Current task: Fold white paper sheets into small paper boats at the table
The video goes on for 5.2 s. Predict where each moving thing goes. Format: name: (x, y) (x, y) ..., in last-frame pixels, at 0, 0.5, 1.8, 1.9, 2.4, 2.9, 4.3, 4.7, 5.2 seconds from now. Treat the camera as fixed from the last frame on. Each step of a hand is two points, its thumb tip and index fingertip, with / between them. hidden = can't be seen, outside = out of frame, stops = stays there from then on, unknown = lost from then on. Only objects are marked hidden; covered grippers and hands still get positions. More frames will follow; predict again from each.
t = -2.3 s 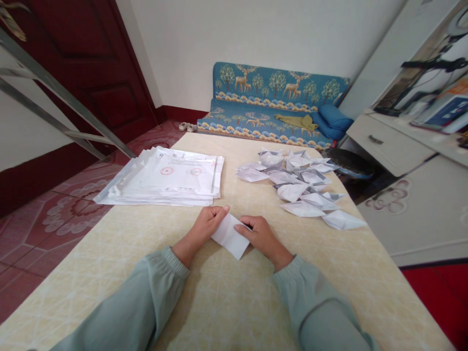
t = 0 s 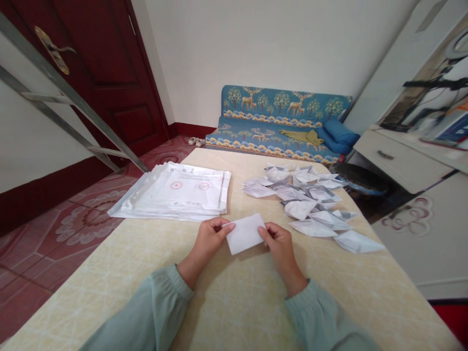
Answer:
folded white paper sheet: (246, 234) (243, 232) (238, 230) (237, 229) (238, 230) (238, 230) (238, 229) (238, 229) (239, 237)
left hand: (236, 226)/(233, 231) (226, 217)/(224, 229) (222, 216)/(221, 226) (222, 216)/(221, 226) (223, 216)/(220, 228) (223, 216)/(222, 227) (226, 216)/(226, 224) (226, 216)/(225, 226) (236, 231)/(232, 232)

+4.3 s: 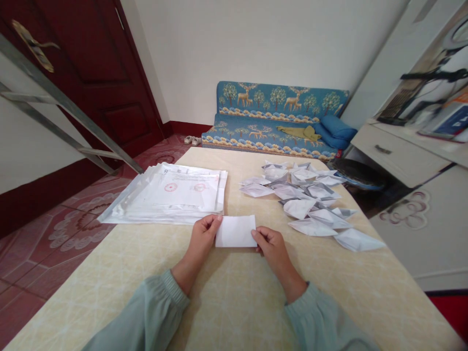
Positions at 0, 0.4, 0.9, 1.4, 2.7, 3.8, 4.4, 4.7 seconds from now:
folded white paper sheet: (236, 231) (236, 232) (238, 239) (247, 245) (246, 247) (243, 244) (232, 248) (232, 248)
left hand: (223, 218)/(224, 226) (223, 218)/(223, 228) (234, 233)/(230, 234) (240, 248)/(245, 239) (245, 248)/(247, 229) (236, 239)/(243, 238) (222, 273)/(232, 271) (222, 275)/(235, 271)
right hand: (253, 231)/(257, 245) (253, 232)/(256, 244) (252, 234)/(252, 236) (254, 233)/(256, 238) (257, 233)/(257, 230) (253, 235)/(250, 235) (249, 257)/(247, 260) (248, 258)/(248, 259)

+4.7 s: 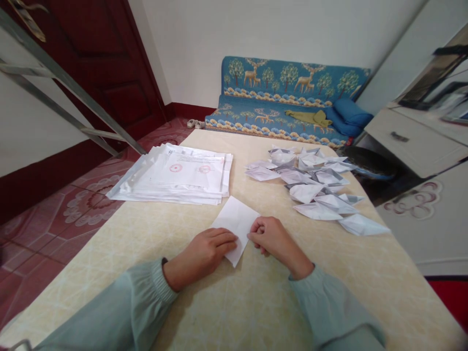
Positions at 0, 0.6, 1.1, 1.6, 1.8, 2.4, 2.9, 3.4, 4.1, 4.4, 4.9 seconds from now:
left hand: (227, 250)/(239, 247) (227, 239)/(228, 240) (225, 236)/(218, 245) (227, 232)/(216, 243) (227, 233)/(215, 245) (225, 232)/(217, 244) (226, 232)/(219, 242) (225, 232)/(220, 239) (225, 231)/(227, 227) stops
right hand: (252, 236)/(252, 238) (253, 237)/(252, 239) (254, 237)/(252, 239) (254, 237)/(251, 239) (253, 238)/(252, 239) (253, 237)/(252, 239) (253, 237)/(252, 239) (253, 237)/(252, 239) (250, 233)/(249, 236) (228, 264)/(228, 236) (249, 215)/(252, 204)

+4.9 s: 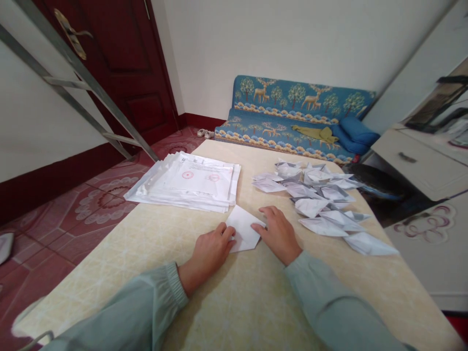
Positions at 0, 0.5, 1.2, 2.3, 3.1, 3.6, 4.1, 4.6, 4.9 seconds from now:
folded white paper sheet: (244, 229) (255, 251) (253, 250) (248, 244) stops
left hand: (232, 241)/(232, 236) (241, 245)/(240, 246) (229, 270)/(245, 263) (227, 269)/(246, 266) (226, 267)/(240, 270) (228, 270)/(239, 273) (229, 269)/(240, 271) (227, 266)/(242, 267) (225, 265)/(242, 265)
right hand: (255, 225)/(259, 214) (271, 260)/(263, 253) (265, 273)/(256, 276) (255, 248)/(256, 253) (260, 249)/(260, 252) (259, 251)/(261, 256) (259, 247)/(260, 251) (261, 248)/(261, 251) (261, 251)/(264, 255)

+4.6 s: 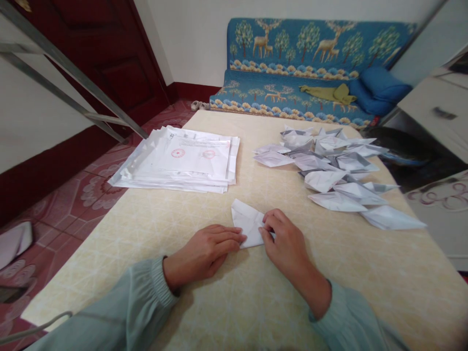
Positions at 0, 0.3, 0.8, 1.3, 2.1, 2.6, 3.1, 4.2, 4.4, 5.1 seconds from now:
right hand: (265, 228)/(265, 232) (265, 232)/(269, 237) (262, 232)/(266, 236) (264, 238)/(273, 246) (264, 236)/(272, 244) (263, 235)/(268, 243) (261, 232)/(267, 240) stops

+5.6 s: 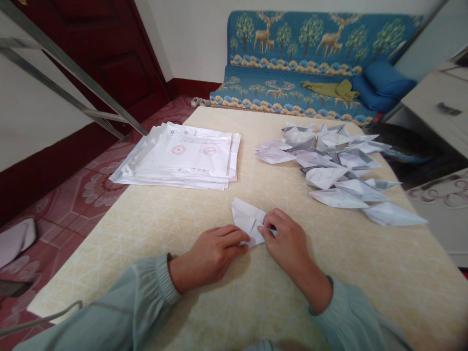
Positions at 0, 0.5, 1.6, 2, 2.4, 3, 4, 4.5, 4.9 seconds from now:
folded white paper sheet: (249, 222) (252, 221) (264, 244) (257, 242) (251, 242) (253, 242) stops
left hand: (239, 254)/(249, 252) (238, 254)/(252, 250) (255, 264)/(262, 242) (253, 262)/(262, 243) (245, 233)/(249, 227) (247, 230)/(254, 213) (248, 244)/(253, 244) (250, 266)/(256, 245) (247, 267)/(258, 246)
right hand: (264, 226)/(267, 232) (265, 216)/(267, 210) (282, 277)/(288, 289) (267, 239)/(262, 241) (264, 239)/(254, 231) (262, 240)/(253, 242) (268, 243)/(262, 241) (268, 250)/(254, 247) (260, 222)/(257, 214)

